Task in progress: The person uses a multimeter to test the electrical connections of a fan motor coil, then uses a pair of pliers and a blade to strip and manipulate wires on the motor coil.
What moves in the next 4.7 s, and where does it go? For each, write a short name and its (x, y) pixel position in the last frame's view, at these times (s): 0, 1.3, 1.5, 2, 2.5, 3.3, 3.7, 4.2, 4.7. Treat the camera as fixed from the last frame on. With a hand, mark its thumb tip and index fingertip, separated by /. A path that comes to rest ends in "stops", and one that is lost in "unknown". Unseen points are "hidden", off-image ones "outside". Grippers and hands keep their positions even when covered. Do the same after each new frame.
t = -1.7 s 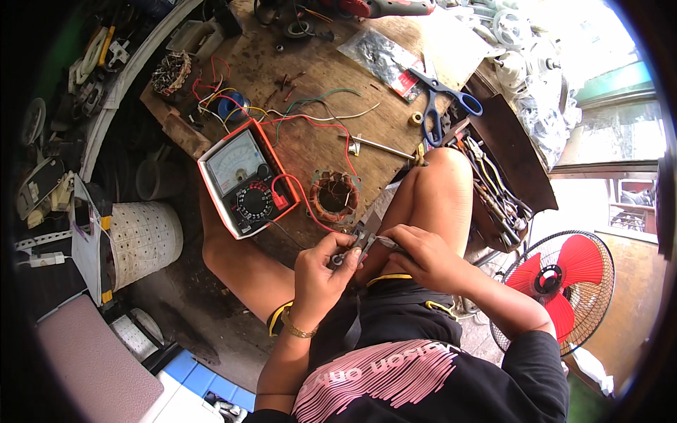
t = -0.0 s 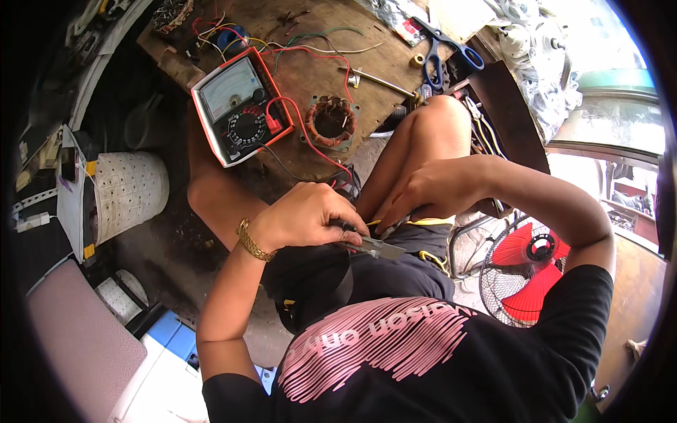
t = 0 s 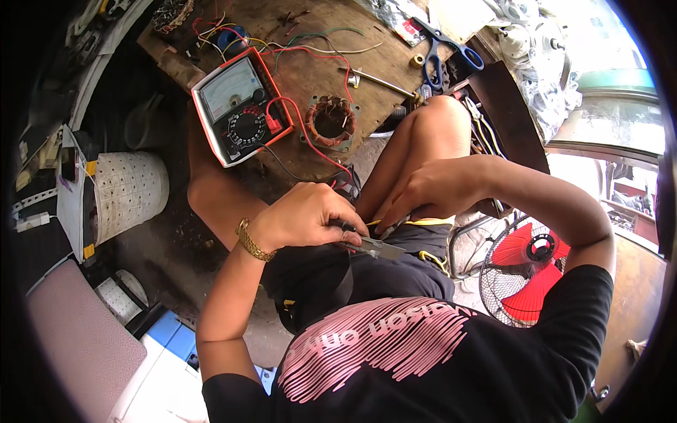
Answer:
black-handled pliers: (392, 227) (392, 232) (392, 235) (389, 229) (442, 15) stops
red utility knife: (370, 247) (365, 247) (365, 249) (364, 242) (354, 157) (412, 155) (366, 124) (349, 113) (365, 91)
black multimeter probe: (343, 225) (347, 227) (350, 230) (350, 229) (323, 153) (283, 138) (309, 119) stops
left hand: (355, 244)/(361, 233) (351, 241)/(355, 232) (355, 245)/(359, 234) (350, 239)/(355, 229) (352, 156)/(349, 154) (316, 124)/(311, 116) (324, 108)/(318, 106) (314, 113)/(312, 106) (322, 110)/(320, 106)
right hand: (410, 225)/(379, 229) (404, 240)/(395, 228) (398, 247)/(401, 230) (400, 227)/(395, 214) (435, 16)/(444, 8) (409, 122)/(399, 98) (349, 124)/(351, 97) (335, 118)/(340, 96) (344, 98)/(348, 79)

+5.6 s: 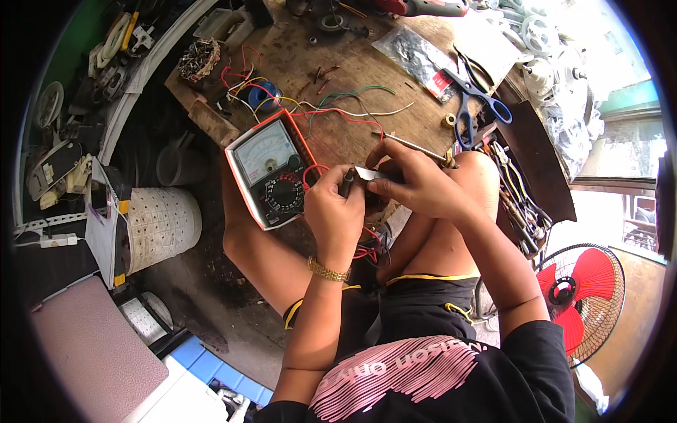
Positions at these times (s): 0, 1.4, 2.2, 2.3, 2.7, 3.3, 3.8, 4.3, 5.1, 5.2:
red utility knife: (383, 179) (379, 170) (384, 168) (385, 167) (390, 166) (389, 167) (432, 282) (393, 189) (399, 176) (414, 181)
black multimeter probe: (347, 183) (345, 183) (346, 182) (346, 182) (345, 183) (350, 182) (364, 192) stops
left hand: (359, 174)/(355, 174) (359, 175)/(358, 174) (358, 172)/(355, 171) (358, 172)/(355, 171) (358, 172)/(356, 172) (358, 173)/(356, 172) (368, 182)/(363, 180) stops
right hand: (372, 187)/(374, 166) (374, 179)/(370, 160) (368, 174)/(370, 154) (368, 175)/(371, 155) (371, 169)/(377, 151) (368, 171)/(374, 152) (411, 272)/(418, 238) (388, 191)/(386, 166) (389, 179)/(385, 163) (396, 173)/(391, 158)

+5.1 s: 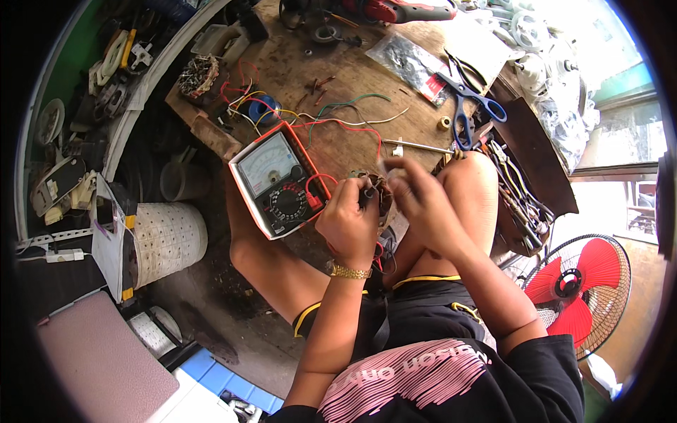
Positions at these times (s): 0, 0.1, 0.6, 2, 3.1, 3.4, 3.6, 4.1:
red utility knife: (400, 180) (415, 184) (394, 185) (372, 167) (372, 153) (373, 162) stops
black multimeter probe: (366, 196) (365, 196) (364, 194) (339, 180) stops
left hand: (372, 188)/(365, 185) (372, 188)/(364, 184) (370, 186)/(361, 183) (353, 174)/(341, 171) stops
right hand: (390, 183)/(386, 168) (396, 177)/(392, 163) (386, 183)/(381, 169) (372, 175)/(364, 160) (369, 151)/(363, 137) (362, 171)/(360, 148) (362, 171)/(358, 150) (356, 167)/(357, 147)

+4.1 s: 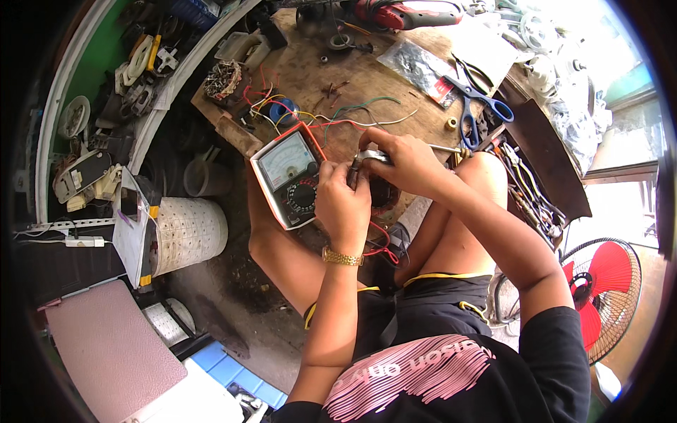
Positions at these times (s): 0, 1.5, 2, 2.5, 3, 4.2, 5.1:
red utility knife: (380, 158) (400, 112) (420, 126) stops
black multimeter probe: (353, 174) (316, 221) (407, 257) (399, 258) (397, 250) (456, 204) (450, 202)
red multimeter probe: hidden hidden (379, 263) (360, 249) (356, 249) (343, 169) (351, 171)
left hand: (362, 168)/(353, 169) (327, 230)/(327, 218) (376, 268)/(383, 249) (366, 251)/(341, 212) (368, 246)/(371, 234) (350, 168)/(344, 148) (366, 160)/(358, 163)
right hand: (365, 165)/(366, 147) (398, 128)/(390, 99) (415, 246)/(408, 233) (388, 261)/(376, 247) (385, 255)/(376, 240) (445, 207)/(441, 192) (439, 201)/(436, 194)

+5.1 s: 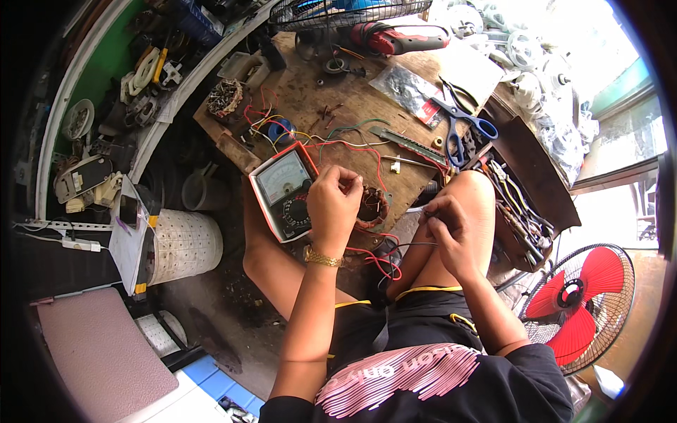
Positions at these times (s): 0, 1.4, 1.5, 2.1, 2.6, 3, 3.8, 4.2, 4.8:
black multimeter probe: (437, 216) (389, 188) (389, 188) (399, 189) (387, 189) (386, 189) (432, 220) (344, 247) (408, 234)
red multimeter probe: (345, 187) (346, 186) (346, 186) (344, 186) (345, 184) (346, 185) (330, 197) (327, 265) hidden
left hand: (359, 177)/(351, 180) (361, 178)/(355, 181) (361, 177)/(355, 181) (358, 176)/(352, 179) (359, 176)/(354, 179) (359, 176)/(355, 179) (353, 191)/(344, 185) (345, 260)/(342, 246) (320, 247)/(311, 244)
right hand: (427, 215)/(424, 208) (380, 187)/(380, 182) (380, 187)/(380, 182) (384, 193)/(384, 172) (377, 191)/(377, 180) (379, 186)/(377, 181) (430, 210)/(423, 199) (416, 195)/(414, 178) (405, 227)/(395, 222)

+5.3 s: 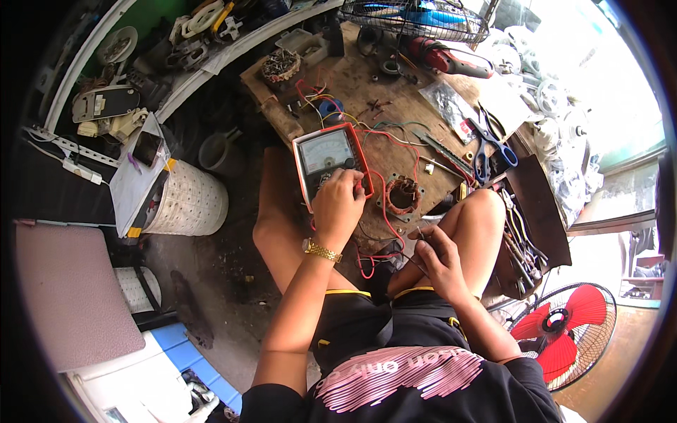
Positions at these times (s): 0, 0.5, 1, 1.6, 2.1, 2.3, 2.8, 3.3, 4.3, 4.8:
red utility knife: (445, 153) (445, 153) (445, 153) (445, 153) (445, 153) (445, 153) (445, 153) (444, 150) (417, 173) (411, 173)
black multimeter probe: (425, 241) (398, 248) hidden hidden (370, 229) (375, 227) (374, 215) hidden hidden hidden
red multimeter probe: hidden hidden hidden hidden (349, 220) (350, 227) (339, 200) hidden hidden hidden
left hand: (361, 186)/(358, 178) (350, 200)/(359, 200) (336, 199)/(309, 209) (319, 202)/(302, 191) (355, 225)/(355, 214) (359, 230)/(358, 219) (364, 188)/(358, 197) (370, 130)/(364, 128) (392, 181)/(387, 178) (391, 181)/(387, 178)
right hand: (416, 243)/(411, 238) (392, 252)/(398, 229) (358, 222)/(358, 192) (356, 220)/(356, 196) (367, 236)/(372, 225) (368, 231)/(373, 222) (370, 231)/(378, 203) (447, 162)/(451, 147) (415, 169)/(408, 162) (406, 179)/(404, 171)

